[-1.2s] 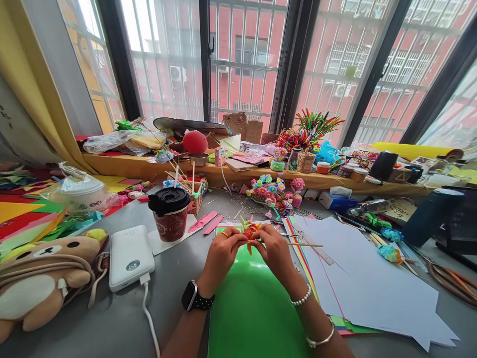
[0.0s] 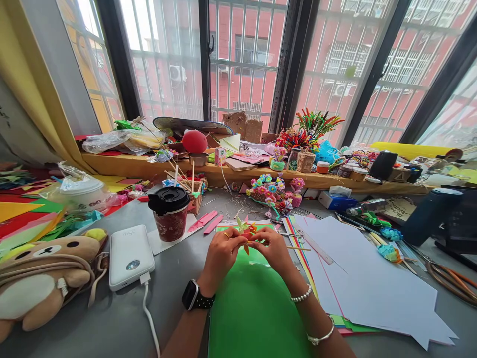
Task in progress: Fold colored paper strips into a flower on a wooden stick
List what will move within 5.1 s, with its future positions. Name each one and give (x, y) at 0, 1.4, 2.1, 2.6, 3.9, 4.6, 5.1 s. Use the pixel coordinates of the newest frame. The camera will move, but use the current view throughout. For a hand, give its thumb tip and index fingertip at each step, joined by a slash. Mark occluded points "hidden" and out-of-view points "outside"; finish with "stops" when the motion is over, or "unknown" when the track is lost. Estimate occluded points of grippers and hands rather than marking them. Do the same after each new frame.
multicolored folded paper flower: (247, 232) (238, 231) (239, 232) (240, 234) (242, 234) (245, 243) (245, 239)
thin wooden stick: (285, 245) (283, 237) (280, 240) (280, 241) (278, 236) stops
left hand: (243, 241)/(248, 241) (234, 230)/(235, 213) (231, 227)/(238, 219) (232, 228)/(239, 221) (241, 248)/(238, 225) (246, 257)/(246, 232) (245, 252)/(236, 212)
right hand: (248, 243)/(248, 241) (246, 243)/(243, 246) (245, 244)/(243, 248) (244, 245)/(243, 248) (248, 243)/(250, 243) (244, 256)/(245, 232) (247, 251)/(249, 231)

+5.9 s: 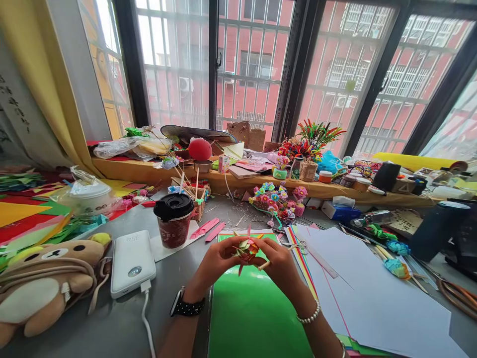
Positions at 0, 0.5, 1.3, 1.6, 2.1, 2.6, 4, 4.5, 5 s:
multicolored folded paper flower: (247, 251) (248, 251) (247, 249) (248, 252) (248, 251) (249, 253) (245, 244) stops
thin wooden stick: (265, 265) (269, 266) (263, 255) (265, 257) (267, 259) (269, 262) (268, 259) (270, 253) (273, 253)
left hand: (247, 261)/(249, 240) (248, 263)/(249, 240) (248, 262)/(247, 239) (249, 263)/(248, 242) (247, 266)/(249, 237) (247, 266)/(250, 244) (245, 257)/(231, 217) (234, 245)/(240, 225) (234, 240)/(232, 234)
right hand: (248, 258)/(248, 240) (250, 257)/(248, 242) (246, 264)/(248, 238) (249, 261)/(248, 243) (253, 257)/(250, 244) (254, 257)/(250, 247) (255, 250)/(254, 251) (261, 245)/(256, 247) (261, 249)/(256, 254)

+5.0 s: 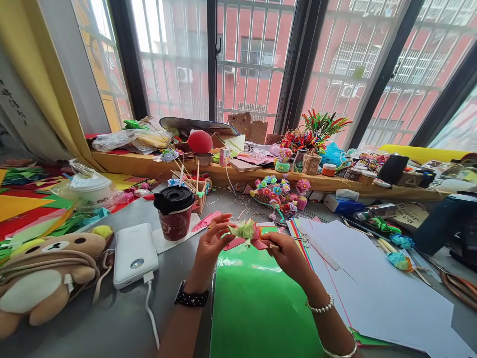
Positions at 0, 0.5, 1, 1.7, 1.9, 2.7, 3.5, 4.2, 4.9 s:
multicolored folded paper flower: (247, 234) (243, 236) (243, 236) (244, 237) (244, 237) (245, 235) (254, 237) (255, 238) (250, 248)
thin wooden stick: (274, 247) (281, 248) (283, 249) (283, 246) (283, 245) (289, 253) (282, 243) (289, 240) (285, 243)
left hand: (235, 234)/(233, 227) (229, 232)/(228, 232) (228, 233)/(227, 234) (228, 234)/(229, 233) (228, 234)/(229, 234) (226, 227)/(232, 226) (255, 247)/(250, 229) (251, 242)/(249, 230) (250, 248)/(252, 245)
right hand: (262, 242)/(257, 247) (260, 245)/(257, 243) (262, 242)/(259, 240) (265, 237)/(261, 238) (265, 237)/(261, 236) (267, 239)/(265, 240) (270, 233)/(269, 240) (267, 235)/(266, 233) (257, 245)/(256, 241)

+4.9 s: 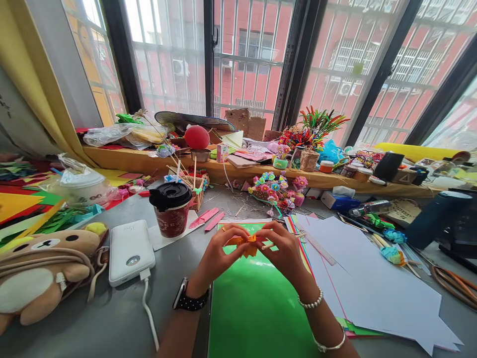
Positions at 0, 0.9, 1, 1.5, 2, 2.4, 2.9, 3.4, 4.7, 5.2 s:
multicolored folded paper flower: (248, 244) (251, 264) (251, 264) (251, 257) (250, 256) (251, 255) (251, 252) (252, 252) (250, 238) (247, 242)
left hand: (248, 244)/(250, 242) (253, 250)/(251, 252) (253, 251)/(251, 251) (253, 246)/(251, 248) (253, 247)/(251, 250) (251, 247)/(251, 247) (250, 245)/(251, 244) (249, 244)/(252, 243) (251, 244)/(248, 224) (254, 246)/(248, 227)
right hand: (256, 241)/(254, 238) (256, 251)/(258, 249) (256, 250)/(258, 249) (258, 244)/(257, 247) (258, 247)/(257, 247) (259, 245)/(258, 246) (261, 246)/(257, 244) (261, 243)/(258, 243) (266, 233)/(264, 227) (262, 238)/(258, 235)

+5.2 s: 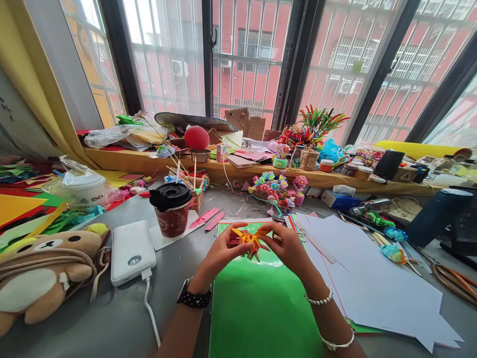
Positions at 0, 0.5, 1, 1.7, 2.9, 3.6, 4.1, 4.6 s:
multicolored folded paper flower: (247, 242) (247, 242) (247, 246) (243, 254) (240, 255) (248, 239) (249, 234) (251, 223)
thin wooden stick: (285, 236) (284, 237) (282, 241) (270, 255) (264, 260) (279, 240) (281, 238) (282, 241)
left hand: (254, 245)/(248, 227) (254, 243)/(247, 228) (231, 222)/(249, 229) (248, 239)/(248, 239) (245, 239)/(243, 241) (244, 235)/(242, 233) (250, 239)/(251, 237) (254, 235)/(247, 226)
right hand: (262, 237)/(258, 234) (262, 239)/(256, 238) (262, 238)/(252, 238) (253, 245)/(251, 248) (252, 250)/(247, 253) (262, 234)/(257, 230) (257, 232)/(261, 237) (260, 235)/(258, 234)

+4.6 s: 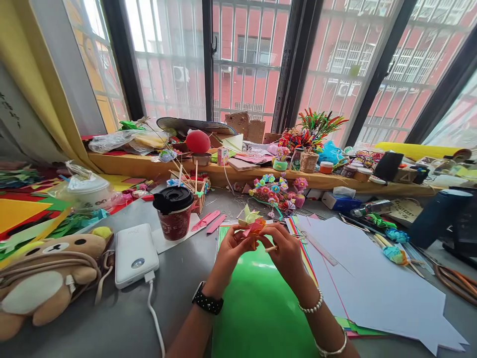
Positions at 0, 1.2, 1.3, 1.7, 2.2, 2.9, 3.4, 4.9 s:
multicolored folded paper flower: (252, 225) (249, 238) stops
thin wooden stick: (283, 243) (281, 239) (281, 239) (281, 239) (278, 242) (279, 239) (288, 229) (254, 240)
left hand: (255, 237)/(248, 229) (260, 251)/(251, 225) (260, 250)/(251, 226) (260, 250)/(251, 225) (260, 251)/(251, 225) (259, 248)/(251, 224) (257, 243)/(249, 222) (257, 243)/(251, 224)
right hand: (261, 236)/(259, 236) (257, 242)/(255, 245) (255, 242)/(255, 244) (257, 243)/(257, 246) (262, 238)/(257, 241) (259, 239)/(257, 241) (277, 227)/(272, 232) (259, 241)/(257, 239)

